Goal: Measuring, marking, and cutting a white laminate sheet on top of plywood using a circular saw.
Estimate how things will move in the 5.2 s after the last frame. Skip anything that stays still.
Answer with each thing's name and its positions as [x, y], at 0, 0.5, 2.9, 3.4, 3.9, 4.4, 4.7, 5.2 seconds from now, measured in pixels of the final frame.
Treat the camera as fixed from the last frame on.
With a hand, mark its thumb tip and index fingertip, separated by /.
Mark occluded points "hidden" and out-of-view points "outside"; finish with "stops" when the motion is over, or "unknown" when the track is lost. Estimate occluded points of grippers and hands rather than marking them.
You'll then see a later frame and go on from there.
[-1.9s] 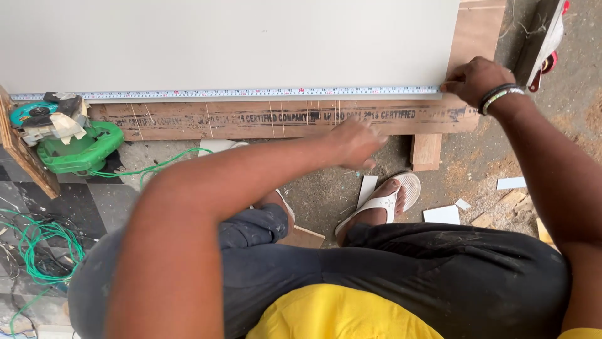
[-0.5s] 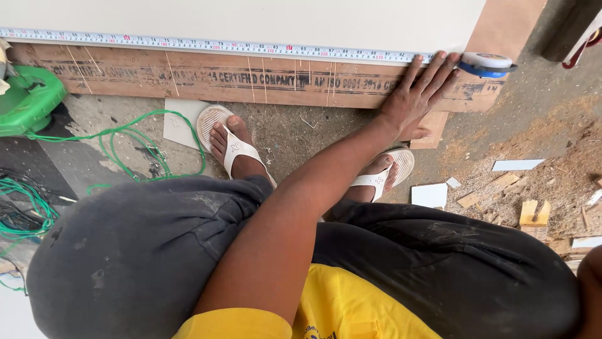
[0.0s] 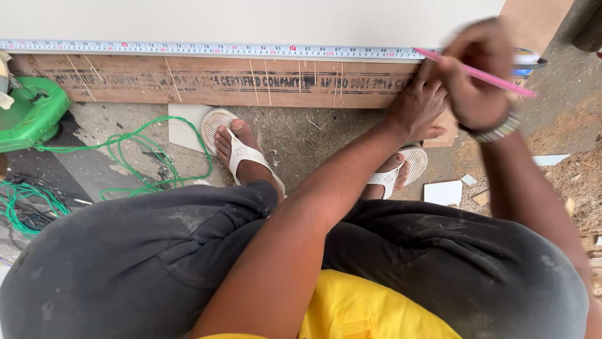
blue and white tape measure: [524, 62] [524, 62] hidden hidden outside outside outside outside
pink pencil: [475, 73] [427, 66] hidden hidden outside outside outside outside
left hand: [443, 133]/[455, 77] [440, 134]/[443, 88] [388, 140]/[405, 74] [387, 140]/[406, 74] [393, 139]/[408, 72] [463, 3]/outside outside outside
right hand: [453, 65]/[461, 53] [405, 60]/[396, 50] unknown

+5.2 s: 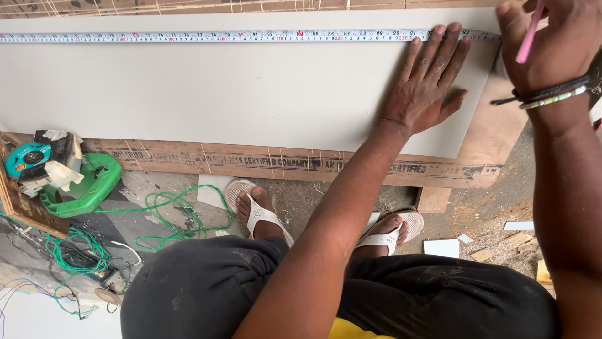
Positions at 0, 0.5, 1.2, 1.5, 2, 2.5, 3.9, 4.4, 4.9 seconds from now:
blue and white tape measure: [502, 57] [502, 57] [502, 57] [502, 57] [499, 65] [508, 75] [430, 197] [315, 96] hidden
pink pencil: [530, 32] [446, 41] [444, 41] [445, 39] [506, 68] [497, 79] [467, 137] outside hidden
left hand: [468, 90]/[465, 39] [455, 102]/[452, 51] [457, 103]/[450, 54] [457, 103]/[451, 52] [464, 96]/[462, 42] [392, 97]/[364, 56] [432, 148]/[419, 129] [336, 49]/[329, 50] [333, 35]/[321, 5]
right hand: [487, 22]/[505, 18] [429, 33]/[421, 33] [429, 38]/[417, 37] [428, 34]/[417, 34] [478, 60]/[499, 34] [496, 75]/[508, 56] [443, 128]/[446, 127] [541, 139]/[524, 128] unknown

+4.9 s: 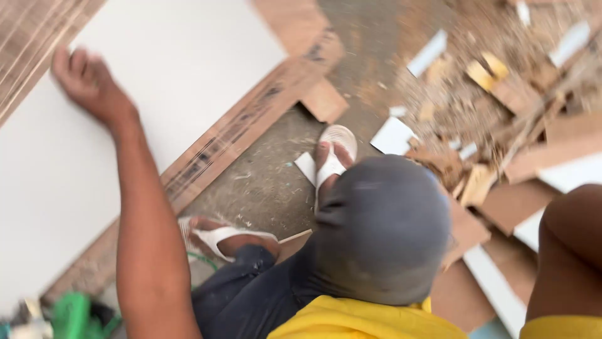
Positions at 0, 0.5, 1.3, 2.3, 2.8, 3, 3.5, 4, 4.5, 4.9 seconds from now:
short plywood strip: hidden [593, 147] [563, 142] [316, 34] [365, 88] [312, 82] [175, 112] [172, 143] [168, 110] [136, 81]
left hand: [96, 59]/[66, 47] [243, 102]/[243, 89] [241, 87]/[243, 80] [306, 85]/[292, 54] [305, 94]/[319, 81] [279, 88]/[289, 73] [147, 88]/[107, 70] [138, 78]/[142, 54] [161, 65]/[113, 65] [158, 66]/[110, 49]

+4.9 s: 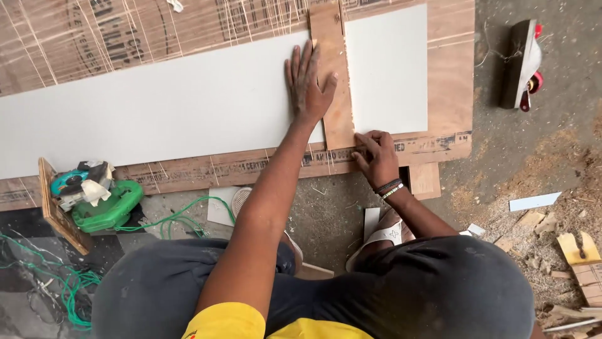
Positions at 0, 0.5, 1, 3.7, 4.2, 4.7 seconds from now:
short plywood strip: [333, 75] [336, 83] [337, 85] [342, 112] [342, 99] [328, 98]
left hand: [333, 73]/[316, 44] [324, 74]/[319, 53] [325, 72]/[318, 52] [356, 91]/[321, 71] [354, 79]/[317, 55] [341, 72]/[313, 55]
right hand: [356, 155]/[363, 130] [359, 144]/[359, 133] [359, 141]/[360, 132] [357, 146]/[360, 139] [358, 146]/[360, 139] [383, 163]/[385, 146]

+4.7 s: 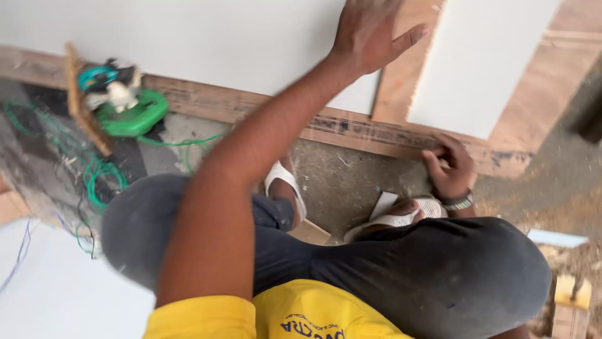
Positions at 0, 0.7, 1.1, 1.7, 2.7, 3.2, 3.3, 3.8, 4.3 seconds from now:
green circular saw: [115, 102] [97, 107] [101, 95] [123, 37] [573, 187] [497, 158] [481, 151] [395, 118] [598, 252]
green power cord: [183, 144] [183, 144] [183, 144] [183, 144] [435, 207] [312, 201] [314, 217] [245, 188] [280, 276]
left hand: [427, 33]/outside [129, 119]/[125, 128] [100, 95]/[107, 94] [102, 32]/[129, 26] [399, 267]/[419, 247] [284, 203]/[280, 182] [286, 217]/[284, 197] [208, 204]/[206, 193] [196, 335]/[183, 323]
right hand: [426, 151]/[436, 134] [354, 147]/[359, 139] [223, 132]/[232, 130] [248, 80]/[230, 92] outside unknown

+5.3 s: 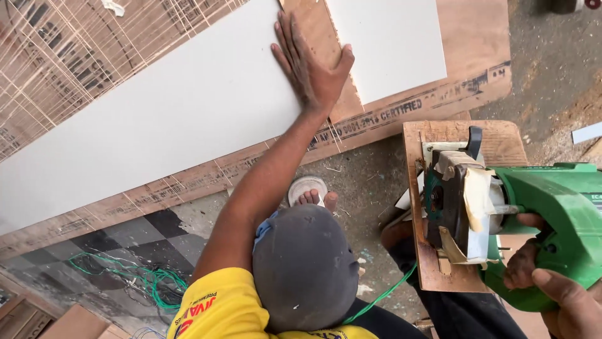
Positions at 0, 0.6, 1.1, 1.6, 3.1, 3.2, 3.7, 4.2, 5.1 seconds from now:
short plywood strip: [325, 47] [326, 53] [324, 51] [326, 50] [331, 49] [331, 48] [321, 38] [318, 31] [314, 27]
green circular saw: [499, 212] [466, 138] [463, 136] [464, 137] [463, 122] [453, 115] [437, 108] [434, 110] [427, 82]
left hand: [350, 47]/[289, 19] [345, 47]/[290, 19] [346, 48]/[291, 19] [347, 48]/[293, 19] [325, 45]/[295, 17] [322, 45]/[296, 18] stops
right hand: [534, 272]/[532, 230] [472, 202]/[474, 163] [455, 212]/[455, 179] [454, 212]/[455, 182] [498, 203]/[456, 167] [496, 197]/[445, 164] [473, 186]/[433, 168] [462, 185]/[430, 176] [457, 161]/[423, 156]

